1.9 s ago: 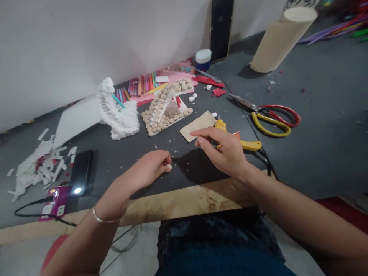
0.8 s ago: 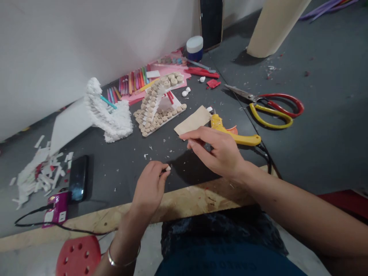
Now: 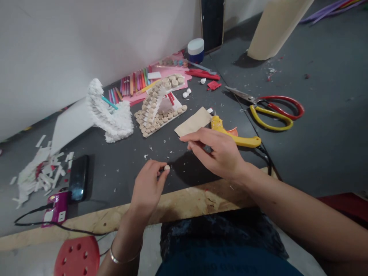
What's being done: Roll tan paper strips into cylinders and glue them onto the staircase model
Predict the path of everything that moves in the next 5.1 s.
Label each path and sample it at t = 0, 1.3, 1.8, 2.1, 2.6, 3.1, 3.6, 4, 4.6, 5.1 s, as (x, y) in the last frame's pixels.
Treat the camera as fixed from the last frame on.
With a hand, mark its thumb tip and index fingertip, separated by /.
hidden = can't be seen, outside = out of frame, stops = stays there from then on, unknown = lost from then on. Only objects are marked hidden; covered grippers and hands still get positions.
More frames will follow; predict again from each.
small rolled tan paper cylinder: (167, 168) (159, 143) (142, 146) (148, 149) (149, 148) (149, 147) (149, 147) (151, 147) (149, 144) (150, 143)
yellow hot glue gun: (228, 133) (221, 134) (228, 134) (232, 134) (230, 124) (206, 157) (205, 159) (204, 159) (202, 161) (237, 139)
left hand: (167, 169)/(168, 167) (158, 144)/(159, 142) (142, 146)/(143, 147) (146, 149)/(147, 151) (148, 148)/(149, 148) (148, 148)/(150, 146) (149, 148)/(152, 147) (150, 147)/(151, 147) (148, 145)/(148, 144) (148, 145)/(147, 143)
right hand: (193, 142)/(181, 142) (219, 144)/(209, 136) (225, 136)/(220, 126) (233, 146)/(223, 134) (196, 142)/(195, 142) (172, 171)/(179, 172) (175, 168)/(184, 174) (173, 169)/(184, 175) (173, 172)/(185, 177) (213, 158)/(226, 140)

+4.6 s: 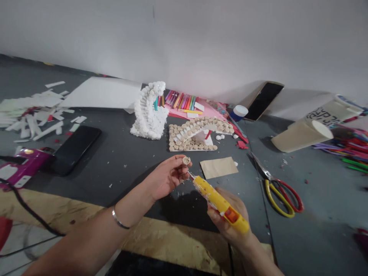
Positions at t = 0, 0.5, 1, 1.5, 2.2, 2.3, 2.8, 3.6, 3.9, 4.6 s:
small rolled tan paper cylinder: (186, 161) (188, 161) (194, 156) hidden hidden hidden hidden hidden hidden hidden
yellow hot glue gun: (220, 204) (255, 201) (247, 204) stops
left hand: (186, 161)/(184, 160) (187, 162)/(183, 159) (191, 160)/(195, 153) (210, 139)/(213, 138) (211, 138)/(211, 139) (211, 138)/(211, 139) (211, 137)/(213, 139) (211, 137)/(211, 137) (210, 137)/(211, 138) (208, 137)/(212, 141)
right hand: (208, 204)/(212, 214) (237, 209)/(252, 197) (260, 214)/(274, 195) (277, 208)/(285, 195) (285, 211)/(286, 199) (285, 212)/(285, 200) (287, 212)/(285, 200) (288, 212)/(283, 201) stops

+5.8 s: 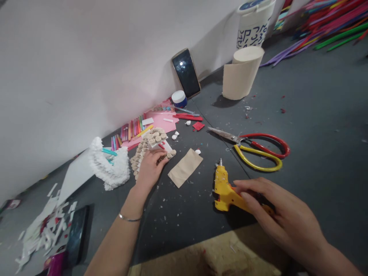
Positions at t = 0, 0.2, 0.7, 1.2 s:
left hand: (167, 157)/(168, 154) (168, 158)/(167, 153) (167, 161)/(169, 155) (152, 163)/(154, 162)

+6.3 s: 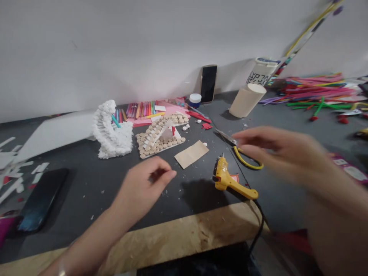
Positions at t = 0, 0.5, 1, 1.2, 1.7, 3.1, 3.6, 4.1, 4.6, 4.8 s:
yellow hot glue gun: (229, 180) (229, 180) (230, 163) stops
tan paper strip: (191, 154) (189, 155) (183, 160) (193, 179) (179, 189) (188, 193) (188, 192) (190, 193) (191, 193) (187, 192)
left hand: (167, 167)/(165, 170) (188, 162)/(184, 155) (173, 168)/(178, 167) (173, 183)/(188, 175) (170, 190)/(171, 188) (174, 192)/(170, 200) (171, 190)/(168, 194) (179, 200)/(178, 200) (180, 196)/(180, 198) (179, 195)/(176, 199)

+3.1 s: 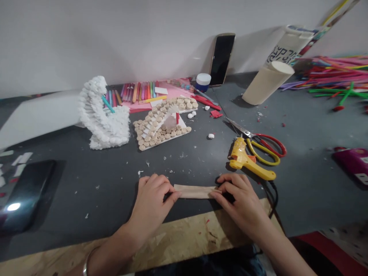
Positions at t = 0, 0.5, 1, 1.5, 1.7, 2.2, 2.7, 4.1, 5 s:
tan paper strip: (194, 192) (195, 191) (197, 192) (198, 192) (194, 191) (198, 193) (199, 192) (206, 191) (199, 193)
left hand: (178, 190)/(173, 198) (175, 187)/(172, 191) (184, 199)/(183, 198) (185, 194)/(184, 195) (183, 193)/(180, 197) (181, 191)/(181, 195) (181, 188)/(175, 195) (193, 188)/(188, 192) (187, 190)/(185, 196)
right hand: (214, 190)/(218, 196) (216, 188)/(220, 188) (214, 196)/(212, 197) (211, 195)/(210, 193) (207, 193)/(203, 191) (218, 195)/(215, 197) (220, 190)/(223, 195) (218, 184)/(215, 188) (211, 185)/(210, 193)

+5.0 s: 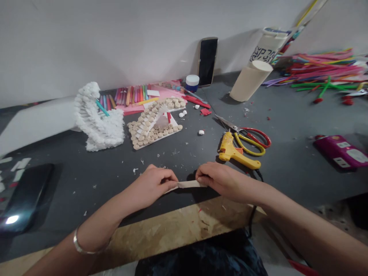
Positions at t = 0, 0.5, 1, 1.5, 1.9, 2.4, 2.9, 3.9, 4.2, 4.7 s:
tan paper strip: (188, 184) (184, 194) (186, 195) (183, 183) (183, 180) (182, 180) (182, 181) (182, 181) (173, 162) (167, 156)
left hand: (178, 183)/(177, 189) (177, 196)/(175, 199) (177, 196)/(175, 199) (175, 182)/(171, 186) (172, 179)/(174, 181) (166, 181)/(172, 182) (165, 184)/(172, 184) (169, 179)/(168, 184) (160, 165)/(162, 166) (157, 160)/(156, 162)
right hand: (200, 177)/(200, 185) (194, 194)/(199, 202) (194, 193)/(201, 200) (195, 180)/(196, 182) (195, 178)/(195, 181) (202, 183)/(192, 181) (205, 188)/(195, 182) (196, 179)/(199, 180) (192, 163)/(186, 163) (181, 149)/(173, 154)

